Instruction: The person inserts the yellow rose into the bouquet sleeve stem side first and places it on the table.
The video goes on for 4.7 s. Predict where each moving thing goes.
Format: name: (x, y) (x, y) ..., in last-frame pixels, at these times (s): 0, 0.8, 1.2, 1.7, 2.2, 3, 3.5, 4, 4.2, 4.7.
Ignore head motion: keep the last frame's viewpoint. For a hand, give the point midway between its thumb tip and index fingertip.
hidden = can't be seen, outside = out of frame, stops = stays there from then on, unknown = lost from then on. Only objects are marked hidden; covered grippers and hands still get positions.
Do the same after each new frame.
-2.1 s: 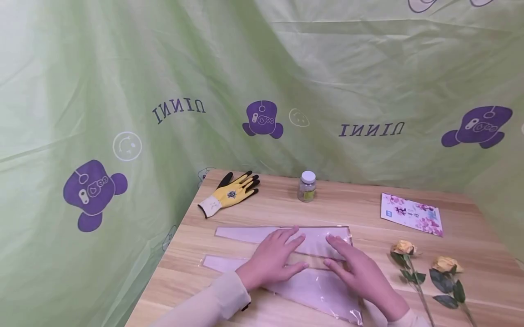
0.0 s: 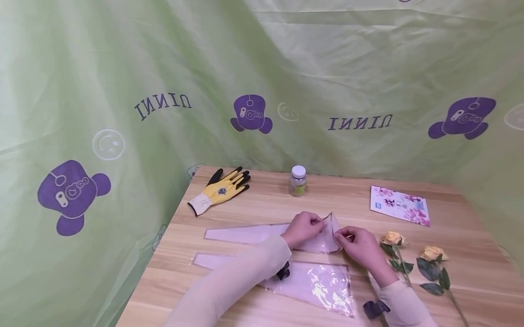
yellow rose with stem: (400, 263) (400, 263) (400, 263) (400, 263) (400, 264) (397, 252) (406, 216) (403, 217) (400, 220) (395, 225)
right hand: (337, 237) (331, 239) (365, 234) (409, 255) (404, 262) (398, 252) (415, 220) (410, 216) (408, 219) (404, 226)

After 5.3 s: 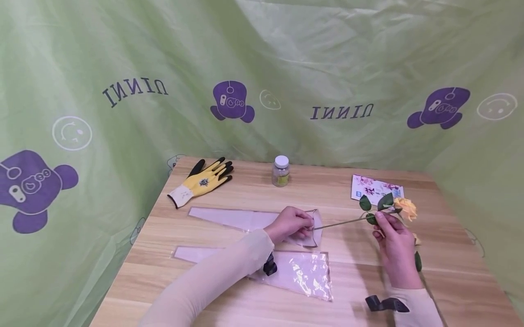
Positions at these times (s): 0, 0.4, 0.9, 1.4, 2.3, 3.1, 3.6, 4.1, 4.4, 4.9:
yellow rose with stem: (373, 215) (366, 216) (355, 220) (352, 218) (330, 219) (326, 220) stops
right hand: (382, 217) (375, 219) (363, 220) (364, 219) (341, 220) (333, 223) (348, 218) (353, 218) (353, 216) (348, 218)

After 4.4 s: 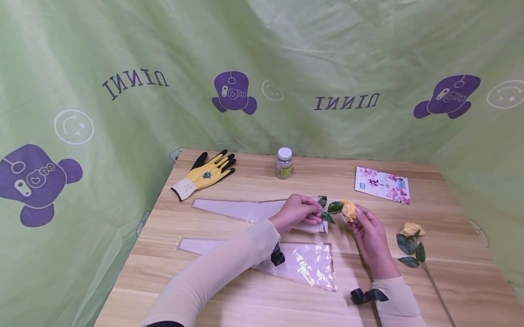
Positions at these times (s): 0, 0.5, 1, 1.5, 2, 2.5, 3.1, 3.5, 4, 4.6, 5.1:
yellow rose with stem: (327, 212) (326, 212) (328, 214) (330, 215) (328, 216) (326, 217) (325, 218) (311, 225) (285, 207) (281, 201) (280, 199)
right hand: (357, 209) (352, 211) (345, 212) (341, 215) (339, 217) (334, 217) (335, 216) (336, 213) (331, 212) (331, 214) (335, 216)

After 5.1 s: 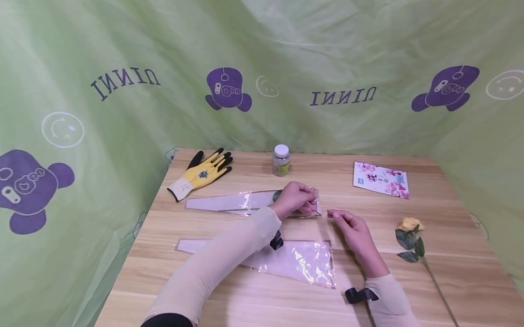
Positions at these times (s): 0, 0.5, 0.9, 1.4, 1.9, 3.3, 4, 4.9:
clear pink bouquet sleeve: (264, 259) (264, 259) (258, 256) (256, 242) (254, 241) (249, 242) stops
left hand: (318, 198) (316, 214) (306, 271) (297, 254) (296, 253) (317, 238) (312, 237) (312, 238)
right hand: (333, 213) (334, 218) (339, 227) (333, 235) (328, 245) (319, 241) (318, 242) (425, 239)

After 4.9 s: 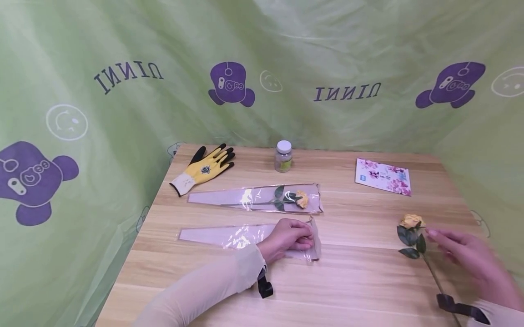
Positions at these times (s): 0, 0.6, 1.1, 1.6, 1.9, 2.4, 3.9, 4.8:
yellow rose with stem: (418, 244) (418, 245) (415, 238) (388, 218) (382, 208) (391, 205) (365, 221) (357, 221)
right hand: (427, 236) (426, 246) (417, 236) (396, 219) (393, 207) (398, 205) (371, 224) (370, 222)

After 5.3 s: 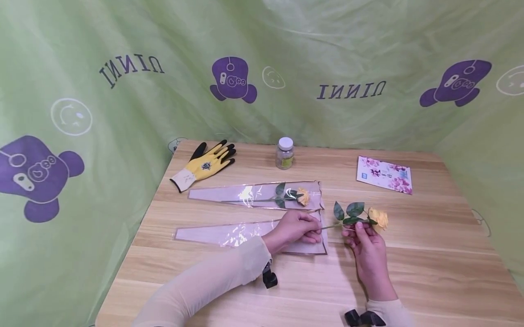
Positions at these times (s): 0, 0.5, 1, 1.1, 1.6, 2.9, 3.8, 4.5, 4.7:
yellow rose with stem: (346, 222) (346, 219) (347, 221) (347, 221) (341, 222) (333, 220) (331, 223) (330, 226) (329, 228)
right hand: (358, 225) (374, 221) (381, 221) (381, 221) (374, 222) (360, 223) (350, 229) (345, 229) (342, 231)

